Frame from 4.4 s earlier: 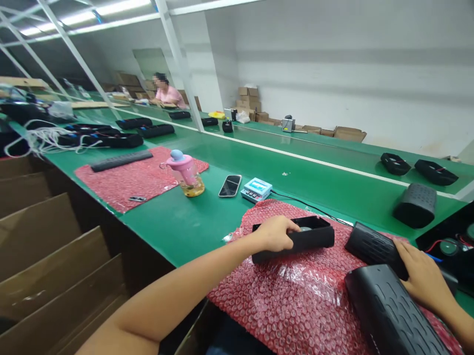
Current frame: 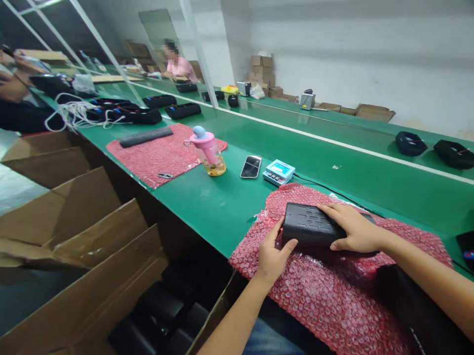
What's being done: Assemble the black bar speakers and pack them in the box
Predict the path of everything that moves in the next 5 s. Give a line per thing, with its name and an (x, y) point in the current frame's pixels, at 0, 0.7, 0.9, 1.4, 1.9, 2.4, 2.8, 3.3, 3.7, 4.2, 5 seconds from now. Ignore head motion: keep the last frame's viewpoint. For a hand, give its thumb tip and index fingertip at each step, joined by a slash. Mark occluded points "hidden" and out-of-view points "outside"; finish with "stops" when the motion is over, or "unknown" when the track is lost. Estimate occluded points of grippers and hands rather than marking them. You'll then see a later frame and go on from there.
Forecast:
black speaker housing with two drivers: (326, 248) (320, 243) (318, 243) (318, 244) (320, 233) (323, 219) stops
black patterned speaker cover: (326, 227) (324, 227) (322, 228) (322, 229) (324, 218) (326, 207) stops
left hand: (294, 238)/(283, 218) (289, 236)/(277, 220) stops
right hand: (332, 247)/(317, 207) (317, 249)/(315, 206) (314, 249)/(311, 205) (313, 249)/(311, 207) (316, 235)/(312, 206) (306, 201)/(309, 200) (305, 198)/(309, 199) stops

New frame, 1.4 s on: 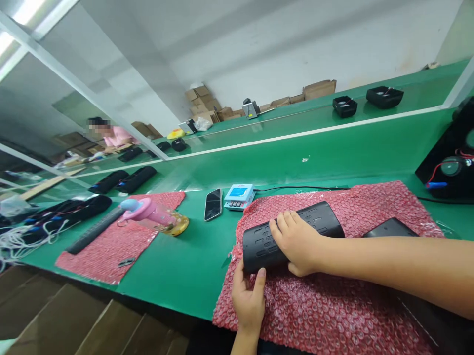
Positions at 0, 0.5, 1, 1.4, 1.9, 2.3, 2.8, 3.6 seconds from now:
black speaker housing with two drivers: (293, 254) (289, 244) (291, 225) stops
black patterned speaker cover: (293, 237) (288, 225) (290, 210) stops
right hand: (289, 264)/(270, 222) (283, 249)/(273, 219) (268, 216)/(274, 211) (264, 214)/(273, 210) stops

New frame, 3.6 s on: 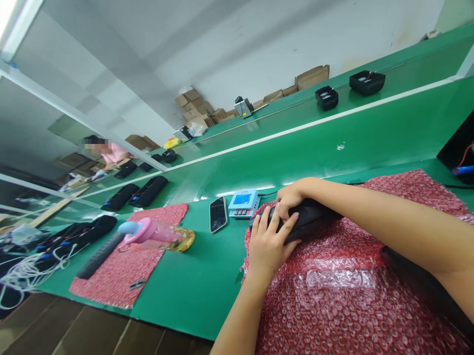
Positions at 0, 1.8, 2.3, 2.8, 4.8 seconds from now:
black speaker housing with two drivers: (302, 231) hidden hidden (309, 231) (297, 220)

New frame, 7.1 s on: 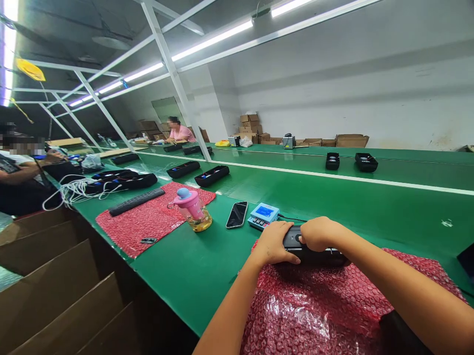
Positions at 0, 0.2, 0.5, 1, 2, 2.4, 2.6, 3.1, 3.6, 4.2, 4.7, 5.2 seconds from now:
black speaker housing with two drivers: (311, 249) (314, 260) (317, 281) (288, 293) stops
black patterned speaker cover: hidden (314, 242) (316, 258) (293, 271) stops
assembled black bar speaker: (406, 336) (406, 336) (406, 336) outside outside outside outside (427, 292) (404, 273) (422, 290) (413, 283) (420, 288)
left hand: (299, 267)/(296, 225) (299, 274)/(297, 230) (297, 289)/(297, 257) (327, 333)/(318, 290) (425, 295)/(445, 277) (425, 256)/(425, 247) (432, 246)/(421, 234) (400, 230)/(397, 213) (394, 227)/(381, 215) (402, 241)/(386, 217) (400, 236)/(388, 217) (399, 233)/(391, 217)

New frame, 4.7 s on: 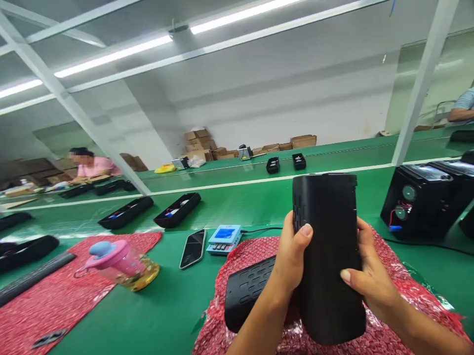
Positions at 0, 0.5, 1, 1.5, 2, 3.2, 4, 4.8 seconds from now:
black speaker housing with two drivers: (248, 313) (248, 313) (248, 313) (248, 313) (248, 313) (287, 306) (259, 257) (213, 222)
black patterned speaker cover: (250, 287) (250, 287) (250, 287) (250, 287) (250, 287) (286, 278) (235, 246) (198, 233)
assembled black bar speaker: (328, 258) (341, 259) (342, 260) (340, 258) (341, 258) (373, 226) (356, 251) (289, 332)
left hand: (312, 224)/(313, 208) (310, 223)/(314, 208) (310, 224)/(315, 209) (307, 224)/(313, 209) (308, 225)/(313, 209) (298, 313)/(299, 244) (264, 255)/(237, 213) (225, 225)/(219, 191)
right hand: (343, 263)/(347, 218) (342, 266)/(347, 219) (344, 266)/(347, 218) (343, 265)/(347, 218) (343, 266)/(348, 218) (359, 219)/(359, 200) (337, 231)/(339, 216) unknown

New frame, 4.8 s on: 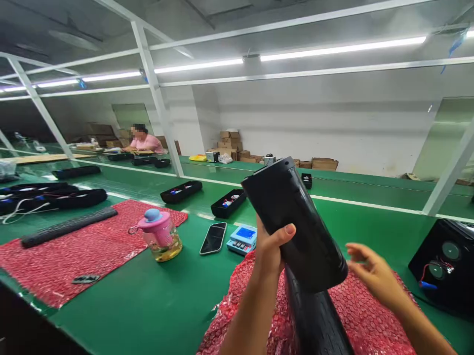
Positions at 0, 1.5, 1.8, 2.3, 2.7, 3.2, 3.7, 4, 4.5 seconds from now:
black speaker housing with two drivers: (300, 220) (357, 232) (357, 231) (348, 239) stops
black patterned speaker cover: (274, 225) (314, 233) (313, 232) (310, 233) stops
left hand: (295, 225)/(278, 195) (365, 289)/(317, 206) (365, 287)/(318, 206) (359, 277)/(316, 208) (361, 282)/(312, 207) (358, 280)/(312, 207) (362, 279)/(313, 206) stops

